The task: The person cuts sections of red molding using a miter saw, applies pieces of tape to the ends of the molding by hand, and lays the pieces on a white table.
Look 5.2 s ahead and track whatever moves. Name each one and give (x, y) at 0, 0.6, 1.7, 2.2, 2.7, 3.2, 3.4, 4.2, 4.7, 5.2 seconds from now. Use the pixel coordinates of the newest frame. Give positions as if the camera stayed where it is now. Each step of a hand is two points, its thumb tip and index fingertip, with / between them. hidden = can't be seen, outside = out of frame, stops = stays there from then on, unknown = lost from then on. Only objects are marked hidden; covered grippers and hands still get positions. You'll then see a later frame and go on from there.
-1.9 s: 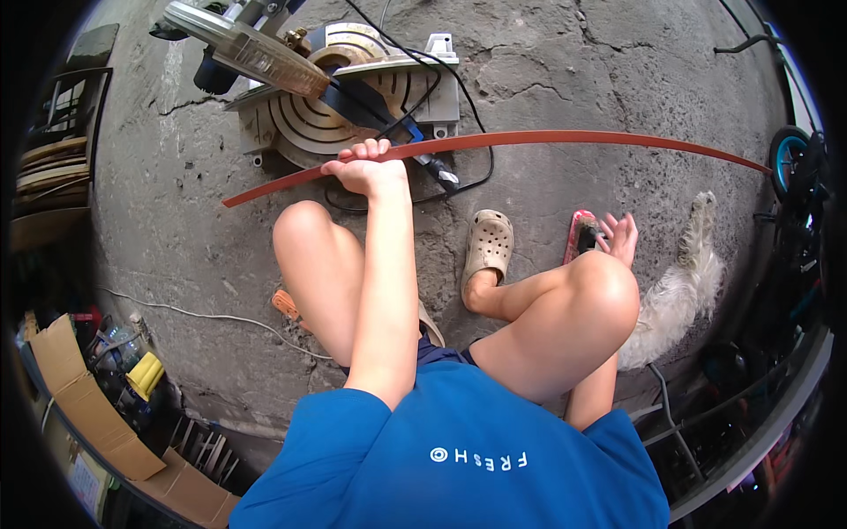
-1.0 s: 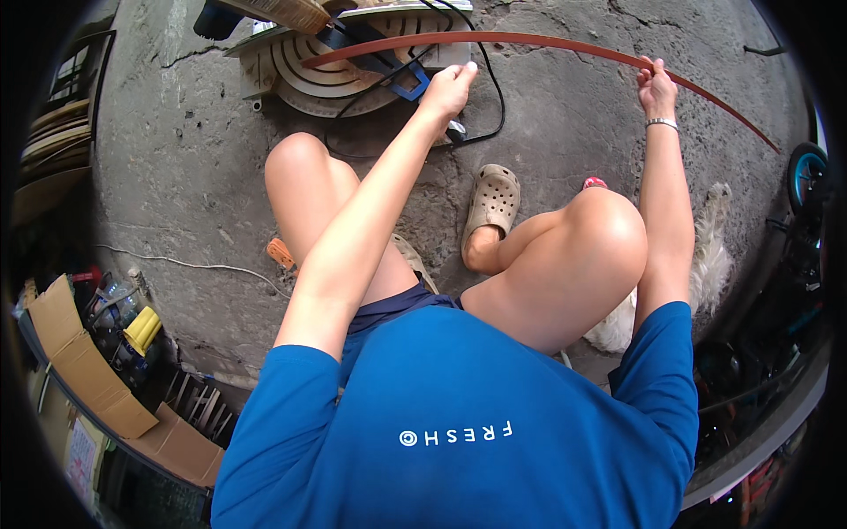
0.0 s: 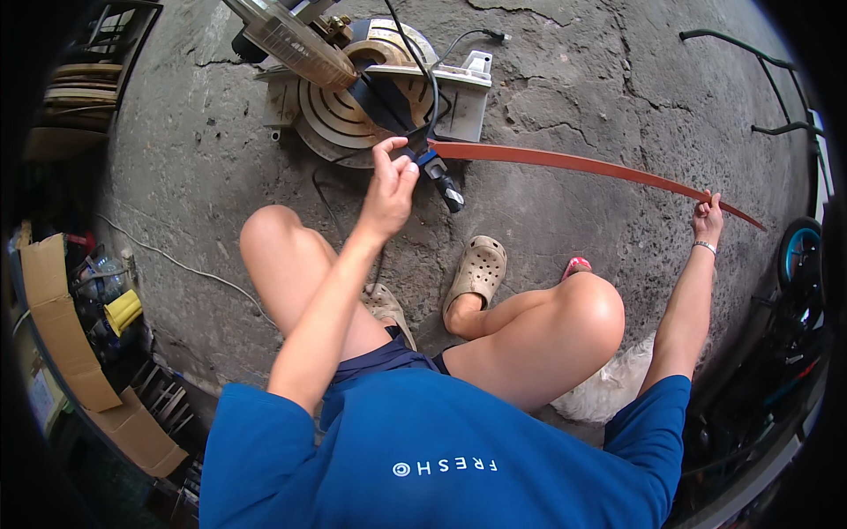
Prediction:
long red molding strip: (609, 169) (590, 176) (300, 389) stops
black power cord with plug: (408, 148) (289, 258) hidden (185, 308) (86, 284) (152, 306) (181, 346) (246, 252) (246, 246) (248, 239)
left hand: (414, 164)/(413, 149) (213, 276)/(233, 255) (60, 346)/(92, 358) (214, 329)/(226, 331) (193, 298)/(204, 296) (245, 322)/(248, 310) (236, 328)/(240, 321) (287, 314)/(286, 317) (291, 308)/(290, 312) (289, 304)/(289, 308)
right hand: (718, 193)/(706, 189) (676, 182)/(669, 182) (448, 247)/(508, 237) unknown

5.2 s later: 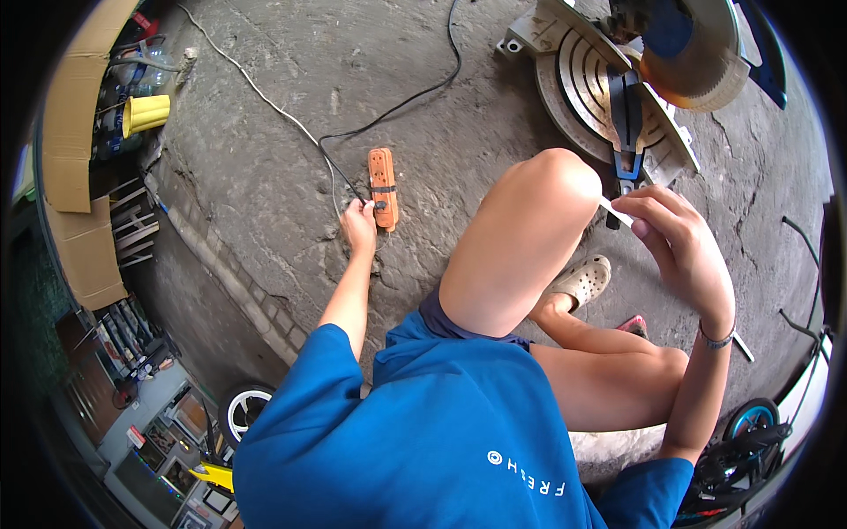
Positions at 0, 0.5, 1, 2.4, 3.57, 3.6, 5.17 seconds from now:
long red molding strip: (627, 221) (627, 221) (627, 221) (691, 285) (712, 305) (711, 305) (703, 290)
black power cord with plug: (390, 112) (388, 116) (393, 113) (665, 162) stops
red and black tool with tape roll: (633, 325) (633, 325) (633, 325) (603, 346) (629, 352) stops
small piece of white tape: hidden hidden hidden hidden (586, 370) (586, 371) (617, 255)
left hand: (370, 204)/(366, 207) (370, 210)/(366, 213) (373, 209)/(368, 207) (616, 218)/(624, 213) (633, 214)/(619, 217) (634, 212)/(617, 218) (587, 207)/(590, 202)
right hand: (635, 227)/(626, 213) (650, 227)/(641, 212) (662, 220)/(653, 202) (605, 371)/(621, 355) (580, 376)/(577, 372) (578, 377)/(575, 374) (613, 256)/(613, 246)

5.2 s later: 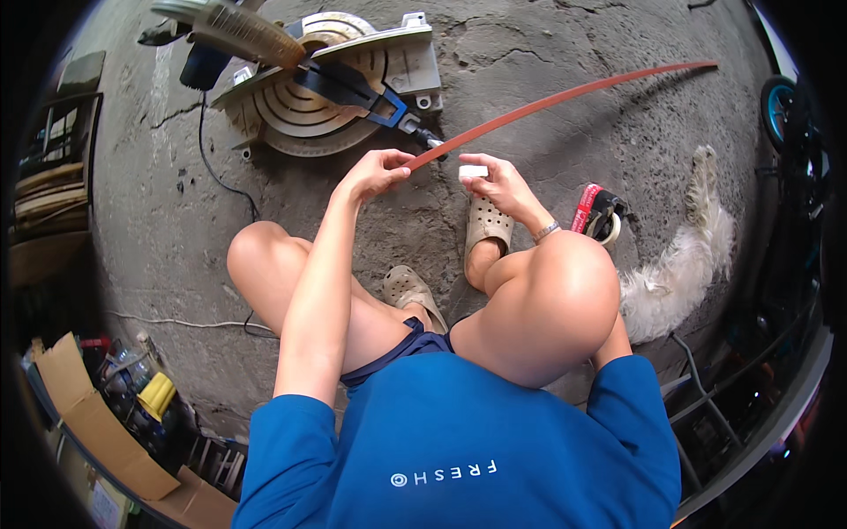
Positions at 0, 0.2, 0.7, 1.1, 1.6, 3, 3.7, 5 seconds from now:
long red molding strip: (569, 94) (549, 98) (541, 101) (540, 100) (546, 98) (541, 97) (541, 96) (514, 60)
small piece of white tape: (472, 171) (435, 177) (399, 166) (405, 169) (404, 167) (397, 164) (397, 163) (352, 115)
left hand: (410, 172)/(414, 163) (402, 178)/(404, 167) (398, 178)/(393, 167) (393, 161)/(390, 167) (396, 158)/(391, 165) (390, 161)/(380, 163) (391, 158)/(382, 164) (348, 126)/(339, 101)
right hand: (467, 177)/(462, 168) (431, 177)/(436, 183) (405, 171)/(421, 174) (415, 172)/(426, 175) (415, 169)/(426, 167) (412, 173)/(420, 152) (412, 169)/(421, 151) (528, 64)/(529, 58)

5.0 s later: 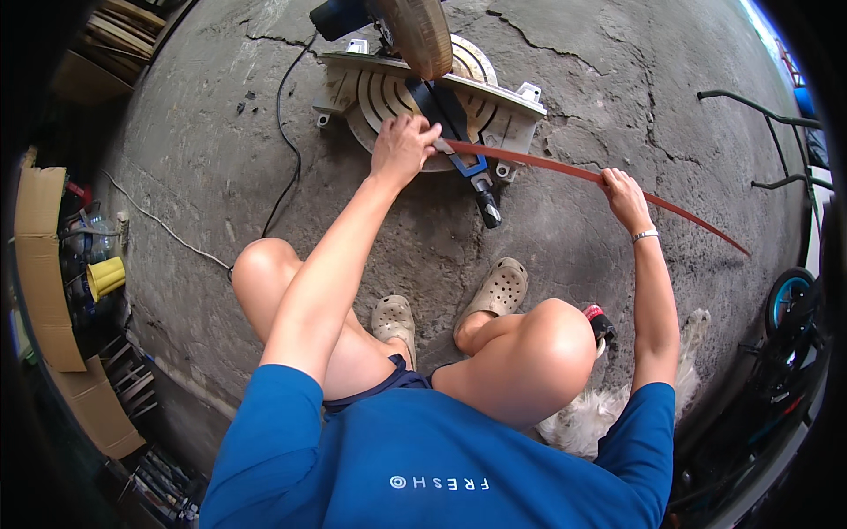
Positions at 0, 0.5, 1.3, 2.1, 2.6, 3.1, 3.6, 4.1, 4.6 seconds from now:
long red molding strip: (596, 177) (597, 159) (587, 155) (601, 162) (601, 162) (601, 162) (601, 162) (601, 162) (613, 170)
blue and silver miter saw: (421, 77) (421, 77) (421, 77) (436, 103) (437, 105) (440, 105) (445, 107) (442, 101) (432, 96)
left hand: (433, 153)/(439, 127) (487, 111)/(493, 123) (498, 123)/(499, 121) (401, 163)/(382, 166) (404, 166)/(395, 170) (406, 166)/(399, 175) (407, 165)/(396, 174) (407, 167)/(397, 174) (482, 112)/(487, 126)
right hand: (602, 184)/(606, 179) (580, 152)/(584, 150) (582, 177)/(587, 178) (486, 215)/(499, 207) (486, 194)/(489, 201) (469, 218)/(487, 213) (482, 217)/(498, 216) (481, 213)/(502, 213) (494, 206)/(482, 222)

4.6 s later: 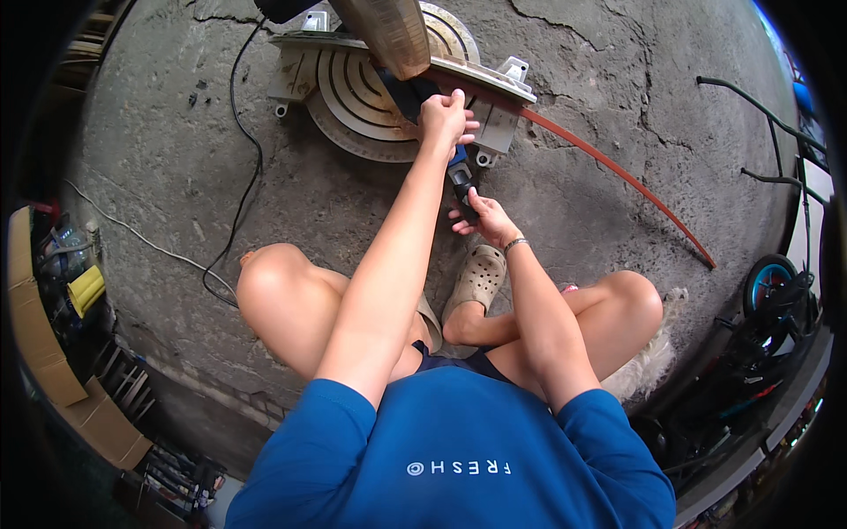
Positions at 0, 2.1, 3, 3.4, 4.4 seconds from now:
long red molding strip: (602, 159) (558, 130) (612, 167) stops
blue and silver miter saw: (400, 73) (383, 51) (375, 64) (378, 62) (363, 77)
left hand: (458, 90)/(462, 104) (465, 99)/(477, 95) (482, 99)/(494, 98) stops

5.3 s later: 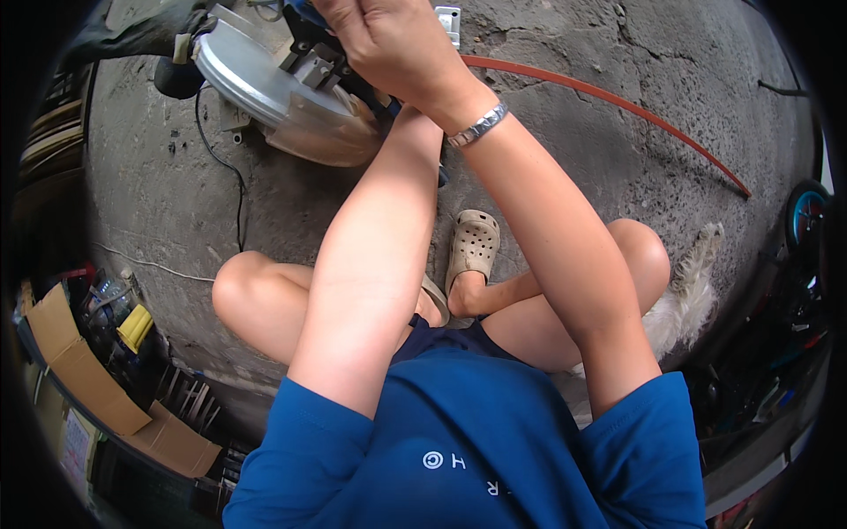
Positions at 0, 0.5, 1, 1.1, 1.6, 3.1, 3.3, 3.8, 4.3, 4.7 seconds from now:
long red molding strip: (582, 87) (582, 89) (592, 95) (593, 95) (592, 97) (599, 103) (599, 103) (559, 78) (550, 79) (534, 73)
blue and silver miter saw: (304, 86) (318, 79) (318, 84) (320, 83) (322, 83) (335, 94) (339, 94) (321, 58) stops
left hand: (412, 54)/(431, 55) (412, 49)/(433, 50) (406, 38)/(430, 40) (406, 38)/(430, 39) (406, 50)/(432, 53) (405, 58)/(436, 66) (406, 60)/(438, 70) (412, 57)/(449, 77) (418, 53)/(458, 77) (335, 76)/(345, 93)
right hand: outside outside (357, 2)/outside (361, 10)/outside (375, 3)/outside (402, 31)/(375, 9) (408, 33)/(384, 17) unknown

